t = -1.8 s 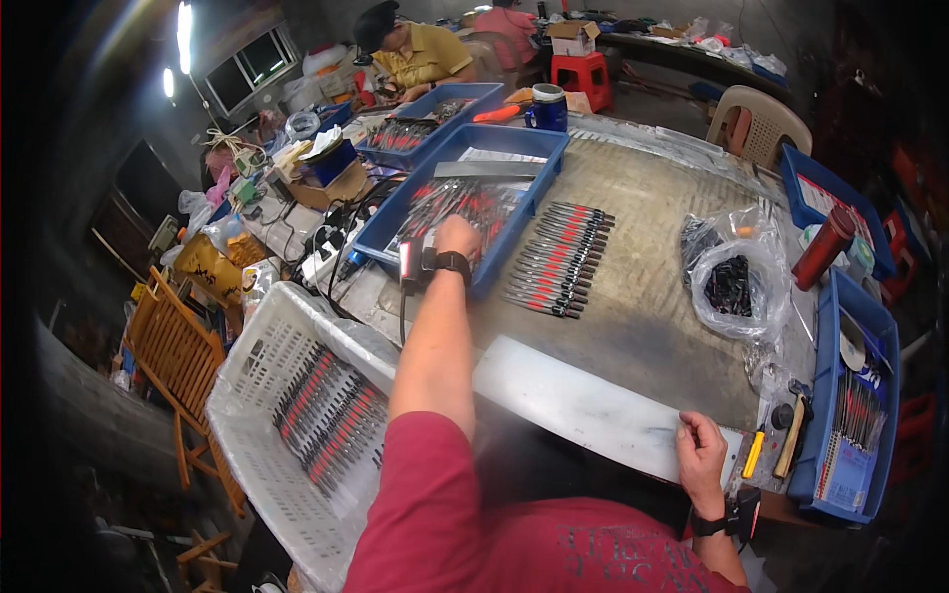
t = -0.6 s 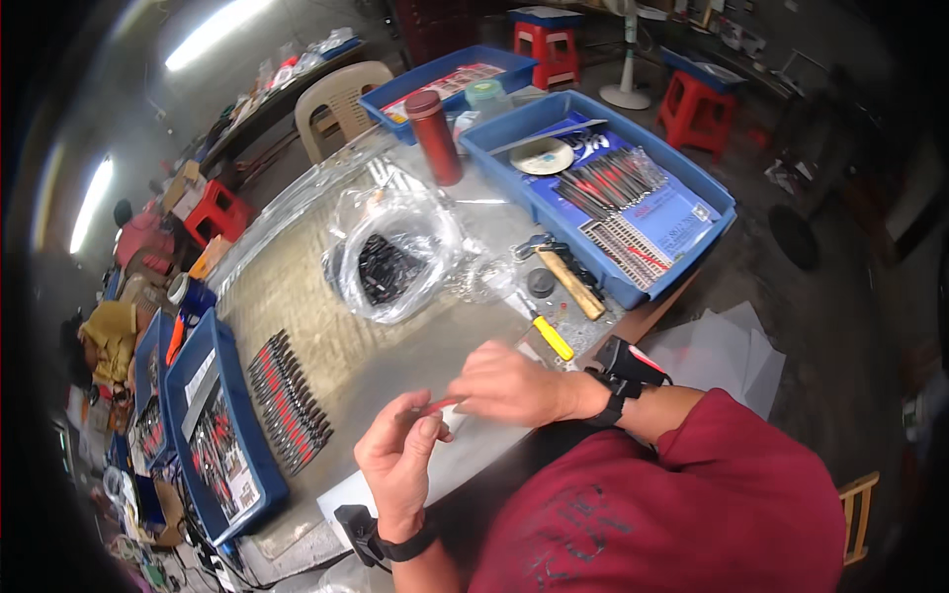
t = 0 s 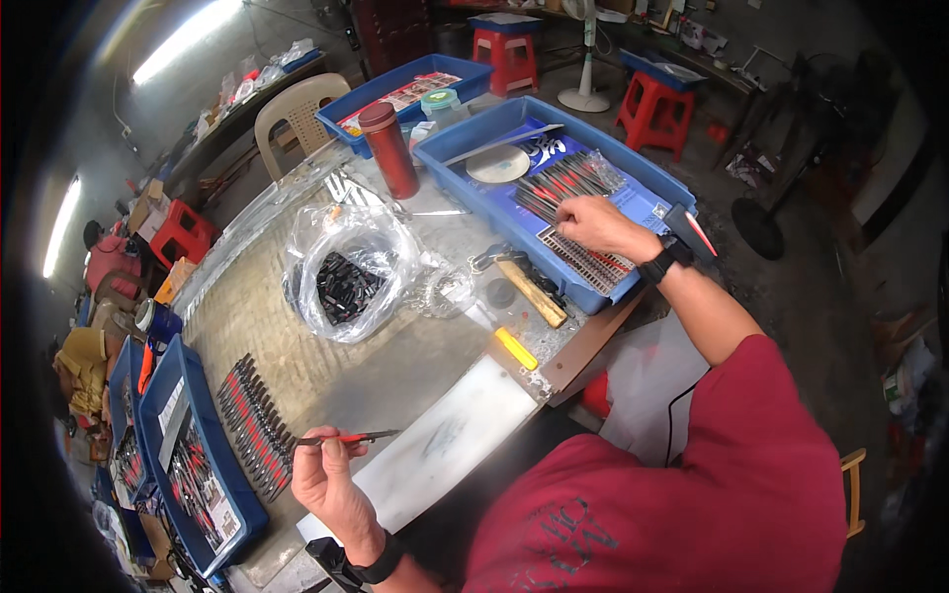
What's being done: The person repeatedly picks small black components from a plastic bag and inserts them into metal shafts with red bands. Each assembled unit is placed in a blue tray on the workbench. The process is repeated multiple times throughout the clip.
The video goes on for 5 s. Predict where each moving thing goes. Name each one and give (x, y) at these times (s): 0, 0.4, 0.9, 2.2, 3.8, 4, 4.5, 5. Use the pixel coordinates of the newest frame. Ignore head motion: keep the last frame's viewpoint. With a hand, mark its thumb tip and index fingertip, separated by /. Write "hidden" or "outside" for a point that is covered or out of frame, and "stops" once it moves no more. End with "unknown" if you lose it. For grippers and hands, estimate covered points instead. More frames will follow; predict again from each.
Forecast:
metal shaft with red band: (350, 437) (367, 436) (370, 438) (417, 447) (427, 444) (435, 438) (436, 436) (451, 436)
second metal shaft with red band: hidden hidden (553, 240) (422, 438) (431, 440) (438, 434) (438, 431) (453, 432)
left hand: (330, 437)/(334, 430) (348, 431)/(352, 427) (353, 433)/(354, 430) (397, 436)/(413, 436) (410, 436)/(426, 443) (414, 427)/(426, 431) (415, 424)/(427, 436) (454, 449)/(448, 453)
right hand: (558, 227)/(561, 219) (550, 258)/(561, 251) (570, 251)/(576, 245) (445, 452)/(435, 449) (451, 448)/(443, 450) (449, 443)/(442, 445) (451, 444)/(452, 443) (454, 425)/(456, 422)

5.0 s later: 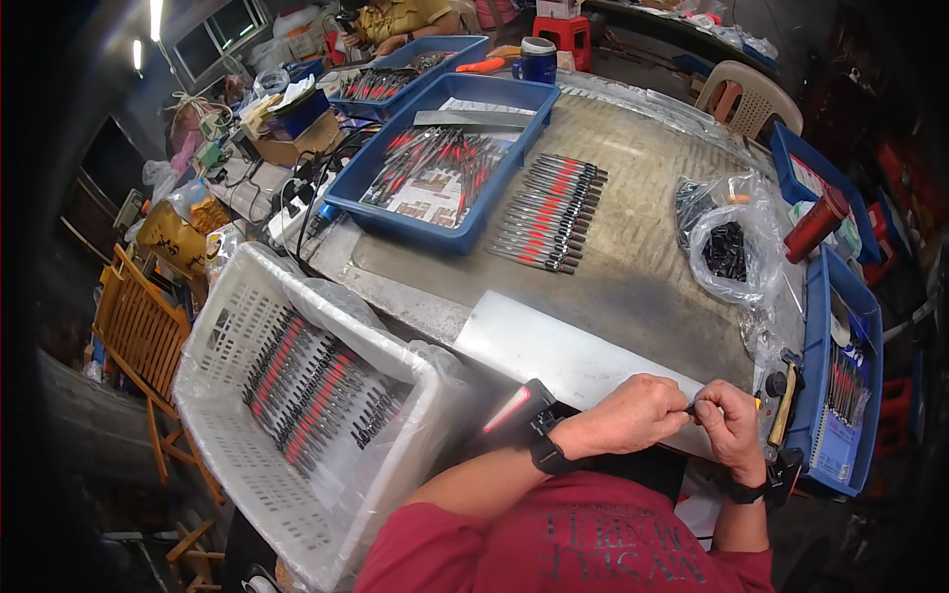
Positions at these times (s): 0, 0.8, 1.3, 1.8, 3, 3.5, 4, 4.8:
metal shaft with red band: (688, 411) (692, 396) (682, 388) (633, 358) (645, 365) (642, 359) (664, 385) (662, 394)
second metal shaft with red band: (692, 411) (696, 397) (686, 390) (636, 361) (648, 368) (643, 362) (665, 390) (663, 398)
small black plastic cap: hidden hidden hidden hidden (738, 250) (723, 335) (705, 374) (683, 396)
left hand: (681, 419)/(669, 414) (692, 408)/(683, 398) (677, 398)/(669, 388) (631, 365)/(626, 358) (643, 376)/(630, 370) (637, 371)/(630, 361) (660, 395)/(656, 383) (658, 407)/(653, 393)
right hand: (699, 408)/(697, 408) (705, 396)/(703, 404) (692, 385)/(689, 397) (775, 289)/(773, 286) (734, 255)/(733, 250) (728, 324)/(725, 325) (714, 372)/(711, 362) (693, 400)/(693, 386)

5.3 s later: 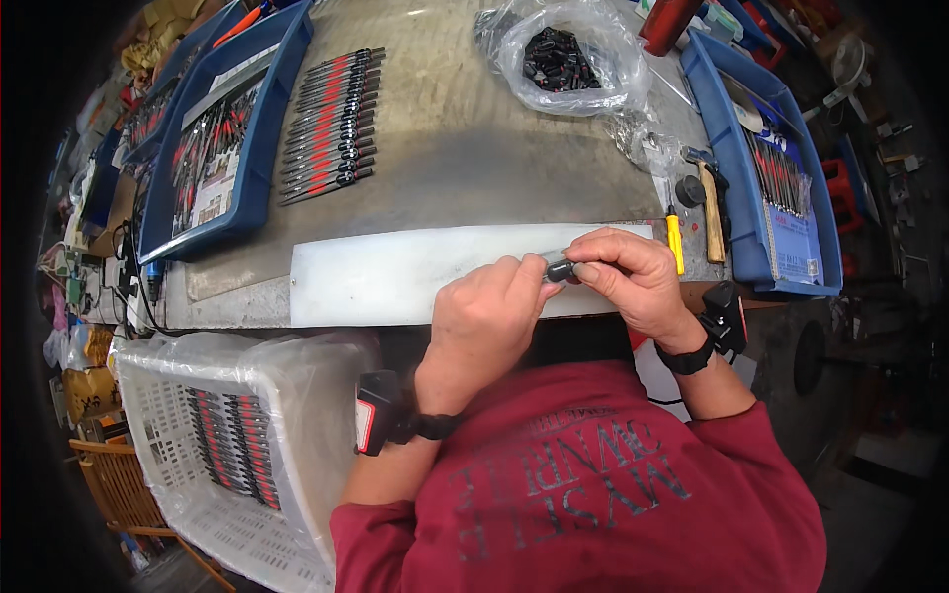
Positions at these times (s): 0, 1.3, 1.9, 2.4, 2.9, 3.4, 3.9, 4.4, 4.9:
small black plastic cap: (560, 270) (567, 278) (566, 282) (565, 286) (569, 286) (569, 280) (568, 277) (556, 250) (543, 248)
left hand: (551, 288)/(530, 280) (557, 295)/(533, 290) (552, 298)/(539, 284) (553, 302)/(534, 294) (557, 303)/(541, 293) (553, 297)/(542, 282) (549, 292)/(547, 269) (538, 267)/(530, 256) (529, 262)/(521, 253)
right hand: (579, 269)/(569, 257) (585, 283)/(582, 263) (584, 289)/(579, 270) (582, 293)/(579, 276) (585, 294)/(588, 278) (586, 286)/(585, 268) (586, 282)/(584, 264) (608, 241)/(603, 218) (663, 149)/(662, 141)

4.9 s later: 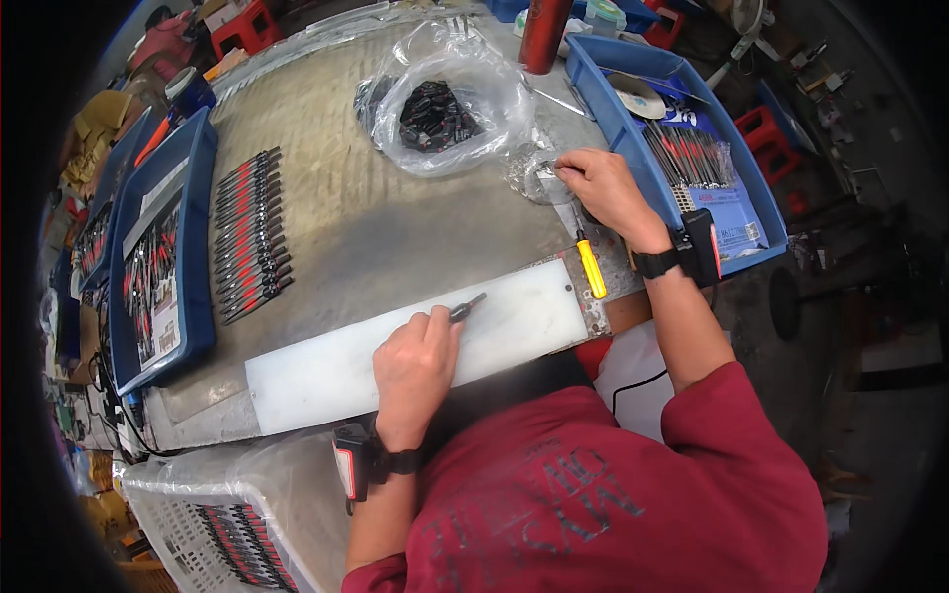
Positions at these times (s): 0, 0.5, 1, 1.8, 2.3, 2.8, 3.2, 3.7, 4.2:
right hand: (560, 173)/(558, 164) (541, 180)/(527, 166) (559, 177)/(556, 169) (554, 184)/(558, 182) (534, 225)/(543, 225) (484, 299)/(491, 295) (482, 298)/(487, 291) (477, 307)/(483, 302) (550, 198)/(550, 191)

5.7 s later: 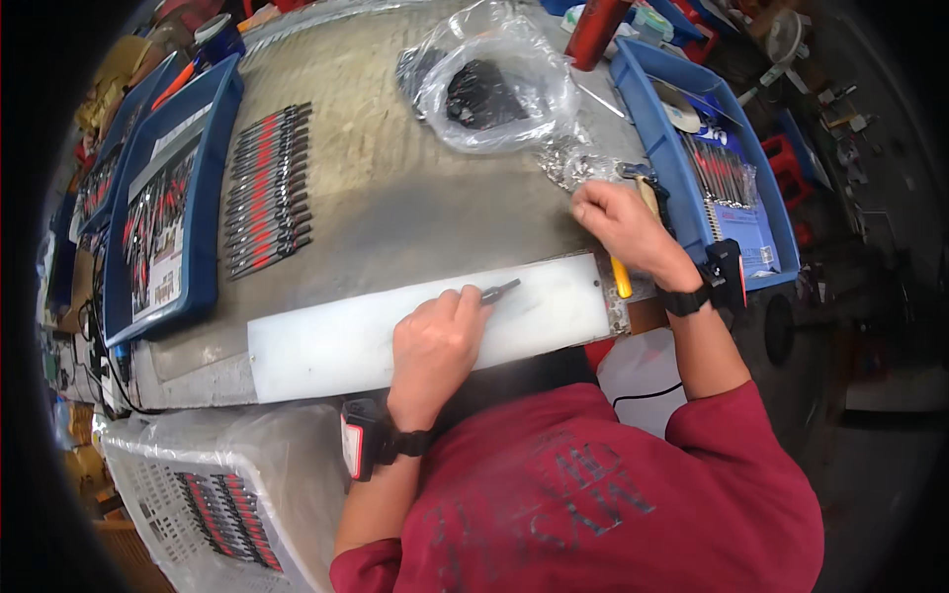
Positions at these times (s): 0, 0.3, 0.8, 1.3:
right hand: (575, 209)/(583, 210) (514, 296)/(518, 292) (513, 292)/(517, 286) (508, 293)/(515, 284)

